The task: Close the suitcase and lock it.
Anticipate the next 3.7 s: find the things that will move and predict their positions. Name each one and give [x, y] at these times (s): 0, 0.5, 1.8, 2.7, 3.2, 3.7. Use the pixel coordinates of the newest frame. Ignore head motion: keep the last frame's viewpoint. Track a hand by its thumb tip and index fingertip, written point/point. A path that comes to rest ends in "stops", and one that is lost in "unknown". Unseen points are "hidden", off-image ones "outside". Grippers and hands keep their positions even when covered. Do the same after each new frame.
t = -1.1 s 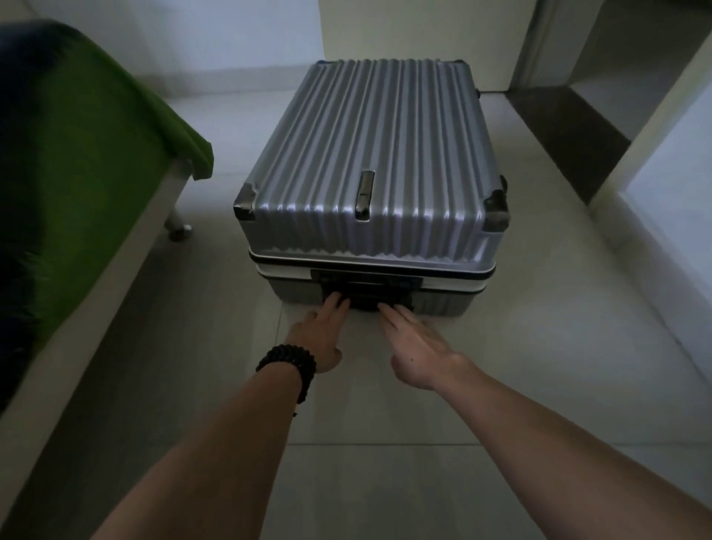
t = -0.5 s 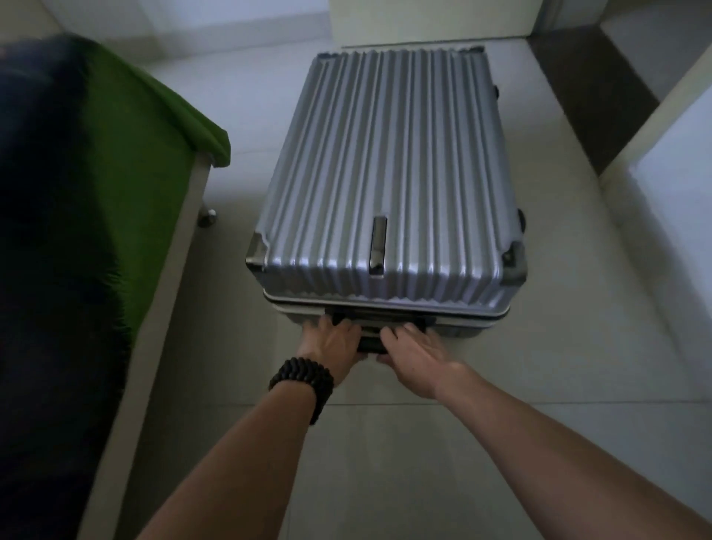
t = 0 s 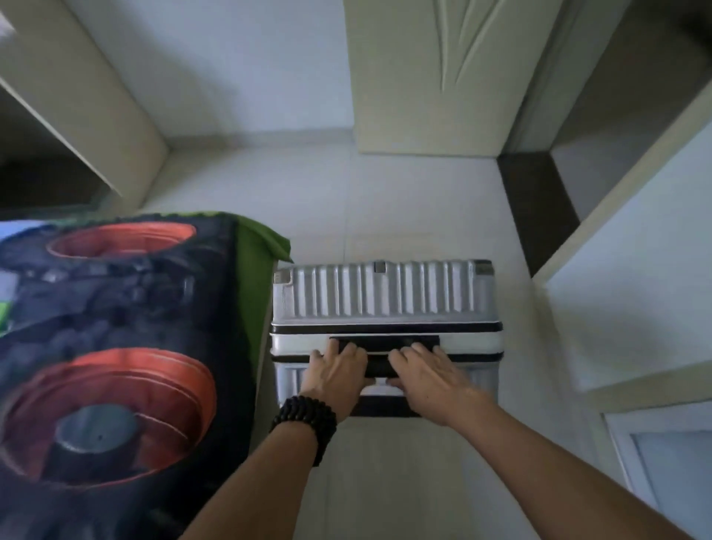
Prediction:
silver ribbed hard-shell suitcase: [385, 336] [367, 325] [310, 112] [266, 26] [259, 11] [251, 12]
left hand: [372, 370]/[357, 357] [360, 372]/[346, 315] [298, 134]/[295, 99] [259, 47]/[259, 22] [253, 35]/[253, 10] [245, 33]/[248, 10]
right hand: [389, 373]/[394, 361] [389, 373]/[391, 353] [318, 120]/[310, 104] [273, 34]/[269, 24] [265, 22]/[264, 13] [257, 23]/[259, 15]

